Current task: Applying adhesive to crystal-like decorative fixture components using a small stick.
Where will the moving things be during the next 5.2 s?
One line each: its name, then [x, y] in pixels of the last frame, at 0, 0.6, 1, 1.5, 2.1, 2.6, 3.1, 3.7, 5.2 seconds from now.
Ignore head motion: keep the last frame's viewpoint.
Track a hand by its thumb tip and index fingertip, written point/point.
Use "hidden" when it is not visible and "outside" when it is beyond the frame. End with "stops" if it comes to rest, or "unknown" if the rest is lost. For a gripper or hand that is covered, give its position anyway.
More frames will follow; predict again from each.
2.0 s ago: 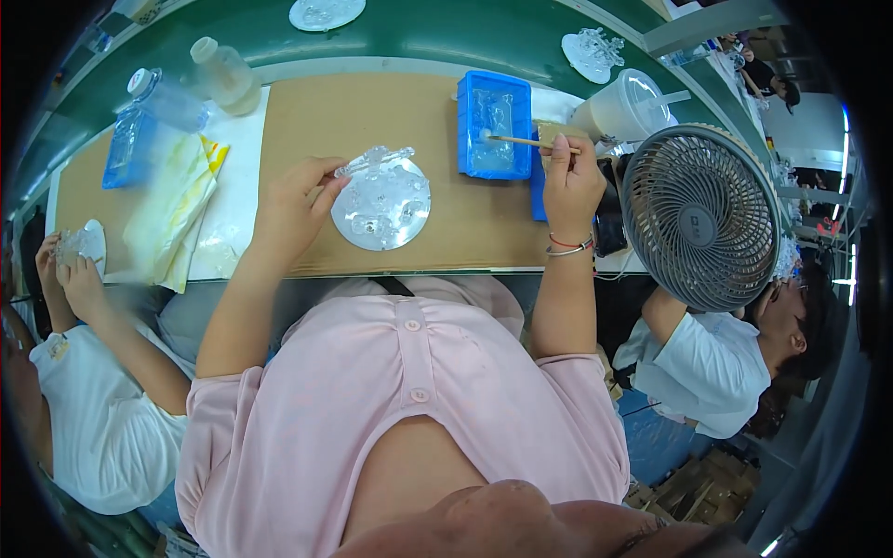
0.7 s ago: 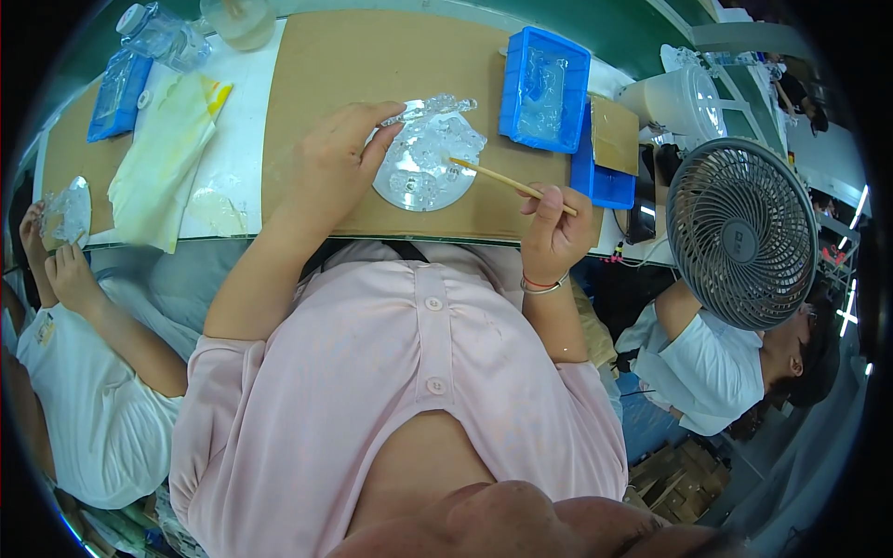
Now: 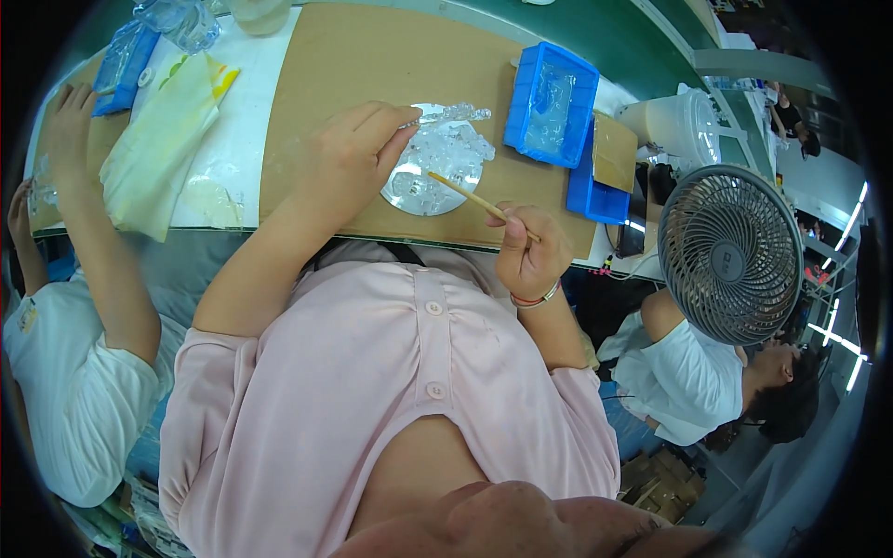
thin wooden glue stick: [480, 204] [474, 201] [472, 190] [460, 178] [432, 155] [480, 165] [511, 161] [529, 186] [504, 231]
left hand: [411, 129]/[413, 116] [412, 130]/[412, 117] [414, 130]/[415, 118] [415, 130]/[417, 118] [403, 135]/[422, 118] [408, 130]/[414, 117] [407, 129]/[415, 118] [408, 127]/[403, 110] [393, 131]/[373, 116]
right hand: [510, 216]/[512, 212] [514, 231]/[515, 222] [509, 220]/[514, 214] [490, 189]/[494, 180] [466, 196]/[450, 185] [488, 173]/[501, 163] [529, 157]/[531, 154] [546, 204]/[546, 200] [526, 250]/[526, 247]

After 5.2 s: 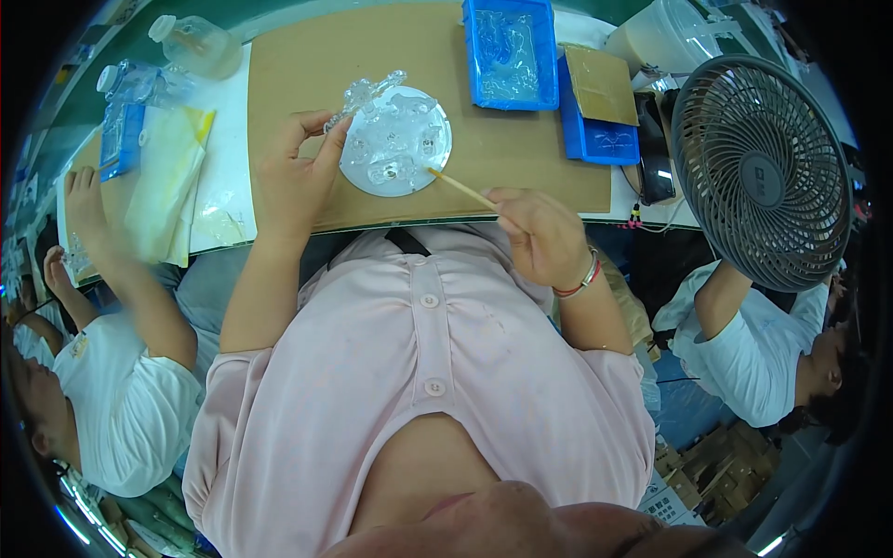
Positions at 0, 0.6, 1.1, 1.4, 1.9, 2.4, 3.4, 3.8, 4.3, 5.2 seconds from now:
thin wooden glue stick: [473, 194] [455, 187] [466, 210] [472, 205] [568, 100] [535, 150] [483, 149] [450, 178] [457, 198] [442, 202]
clear crystal ornament on round base: [393, 138] [389, 145] [387, 147] [387, 145] [376, 122] [373, 119] [370, 128] [375, 132] [373, 135] [378, 151]
left hand: [345, 125]/[323, 117] [341, 143]/[323, 137] [337, 163]/[355, 81] [331, 170]/[362, 91] [345, 162]/[333, 84] [348, 158]/[327, 83] [359, 163]/[333, 92] [379, 175]/[342, 108] [345, 152]/[329, 98] [351, 175]/[345, 158]
right hand: [505, 210]/[502, 206] [485, 213]/[486, 206] [497, 224]/[496, 221] [498, 220]/[499, 214] [597, 113]/[594, 106] [585, 164]/[582, 155] [514, 146]/[510, 145] [486, 187]/[482, 183] [498, 207]/[495, 202] [474, 218]/[470, 216]

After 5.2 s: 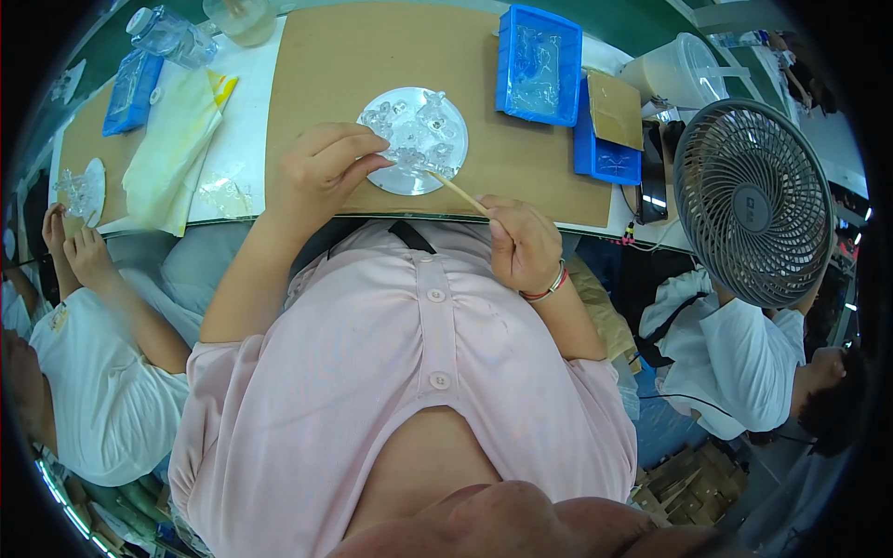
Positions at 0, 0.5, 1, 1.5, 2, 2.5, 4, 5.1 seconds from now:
thin wooden glue stick: [467, 198] [473, 201] [596, 129] [575, 109] [504, 144] [506, 146] [470, 197] [477, 194]
clear crystal ornament on round base: [412, 141] [420, 141] [422, 108] [415, 110] [416, 122] [423, 121] [420, 125] [419, 129]
left hand: [379, 161]/[379, 142] [390, 167]/[387, 151] [410, 149]/[400, 127] [375, 130]/[373, 108] [380, 150]/[379, 136] [376, 148]/[375, 134] [393, 155]/[389, 142] [400, 157]/[396, 144]
right hand: [496, 216]/[493, 215] [508, 224]/[510, 220] [627, 151]/[622, 144] [609, 123]/[606, 119] [535, 149]/[531, 146] [532, 134]/[525, 137] [502, 214]/[501, 210] [509, 206]/[508, 208]

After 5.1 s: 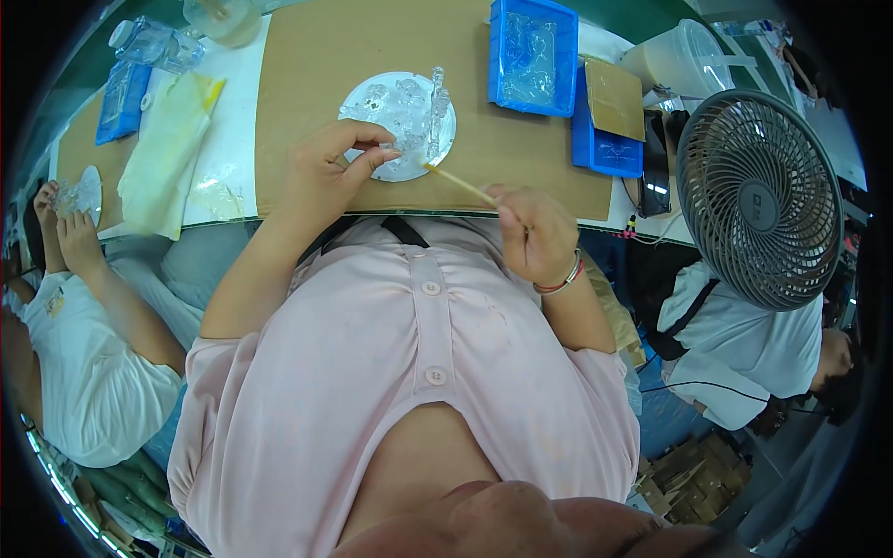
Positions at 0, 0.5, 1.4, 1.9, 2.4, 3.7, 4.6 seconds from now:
thin wooden glue stick: [470, 188] [451, 189] [600, 155] [538, 125] [514, 96] [497, 89] [518, 99]
clear crystal ornament on round base: [399, 126] [392, 114] hidden outside outside stops
right hand: [504, 200]/[503, 202] [483, 199]/[483, 199] [621, 270]/[631, 232] [518, 199]/[521, 178] [483, 170]/[497, 144] [463, 168]/[482, 132] [484, 173]/[504, 142]

